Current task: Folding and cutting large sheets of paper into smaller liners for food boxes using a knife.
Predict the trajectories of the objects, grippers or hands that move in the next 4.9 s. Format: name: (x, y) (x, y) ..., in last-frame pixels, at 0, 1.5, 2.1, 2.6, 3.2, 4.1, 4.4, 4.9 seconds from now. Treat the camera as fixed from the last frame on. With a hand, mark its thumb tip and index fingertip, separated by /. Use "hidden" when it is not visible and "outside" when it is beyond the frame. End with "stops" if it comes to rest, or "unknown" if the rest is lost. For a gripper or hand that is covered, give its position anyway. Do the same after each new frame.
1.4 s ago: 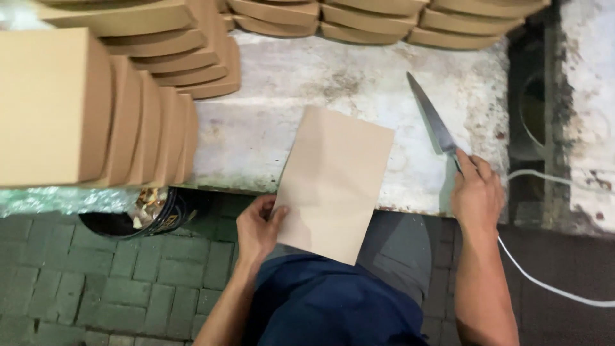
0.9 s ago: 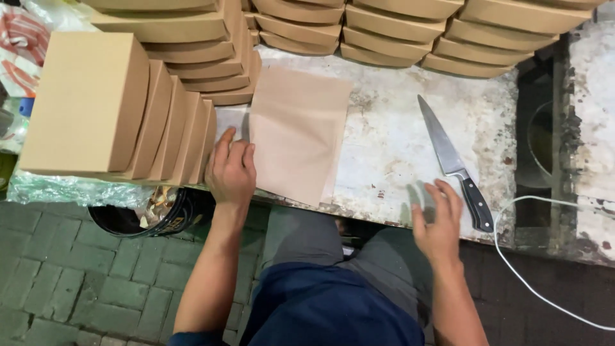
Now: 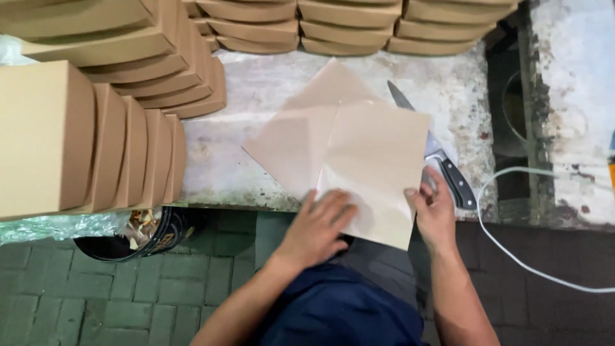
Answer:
folded brown paper sheet: (373, 171) (356, 163) (353, 153) (355, 147) stops
left hand: (344, 244)/(357, 208) (325, 177)/(318, 150) (329, 182)/(325, 164) (326, 177)/(328, 160) (323, 175)/(327, 163) (321, 179)/(328, 163) (336, 191)/(327, 162) (333, 197)/(326, 162)
right hand: (412, 190)/(429, 168) (395, 198)/(404, 207) (391, 182)/(403, 170) (346, 199)/(347, 170) (336, 196)/(346, 163) (336, 196)/(348, 162) (338, 197)/(348, 162) (414, 174)/(429, 150)

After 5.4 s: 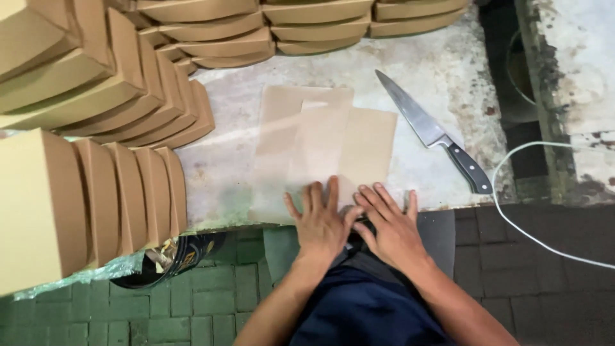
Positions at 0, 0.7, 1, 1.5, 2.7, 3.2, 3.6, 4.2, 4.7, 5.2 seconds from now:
chef's knife with black handle: (433, 134) (433, 134) (433, 134) (433, 134) (450, 193) (445, 280) (440, 278) (393, 213) (436, 214) (448, 247)
left hand: (358, 207)/(332, 179) (348, 187)/(353, 165) (347, 186)/(353, 164) (348, 186)/(353, 164) (366, 207)/(363, 183) (389, 200)/(379, 172) (386, 182)/(377, 152) (390, 186)/(389, 153) (390, 186)/(388, 155) (392, 202)/(389, 161)
right hand: (355, 225)/(356, 195) (384, 251)/(380, 224) (372, 213)/(382, 176) (383, 227)/(389, 192) (457, 234)/(458, 223) (454, 315)/(449, 304) (449, 312)/(442, 302) (391, 248)/(385, 242) (427, 250)/(420, 243) (446, 280)/(435, 273)

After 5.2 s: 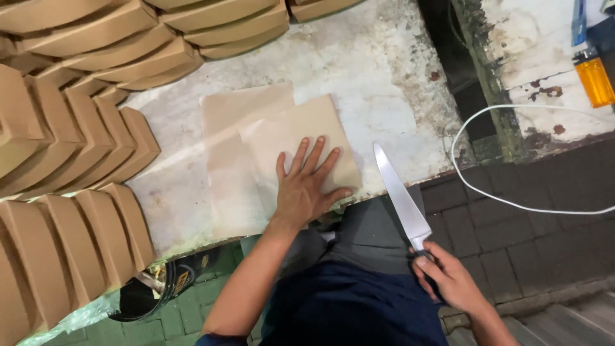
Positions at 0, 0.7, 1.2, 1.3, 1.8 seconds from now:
chef's knife with black handle: (414, 225) (427, 259) stops
folded brown paper sheet: (302, 156) (309, 178) (310, 178) (313, 180) (308, 173)
left hand: (350, 192)/(339, 151) (352, 230)/(348, 180) (338, 220)/(350, 206) (345, 221)/(349, 211) (346, 220)/(322, 216)
right hand: (418, 258)/(408, 252) (437, 294)/(434, 301) (434, 290)/(427, 291) stops

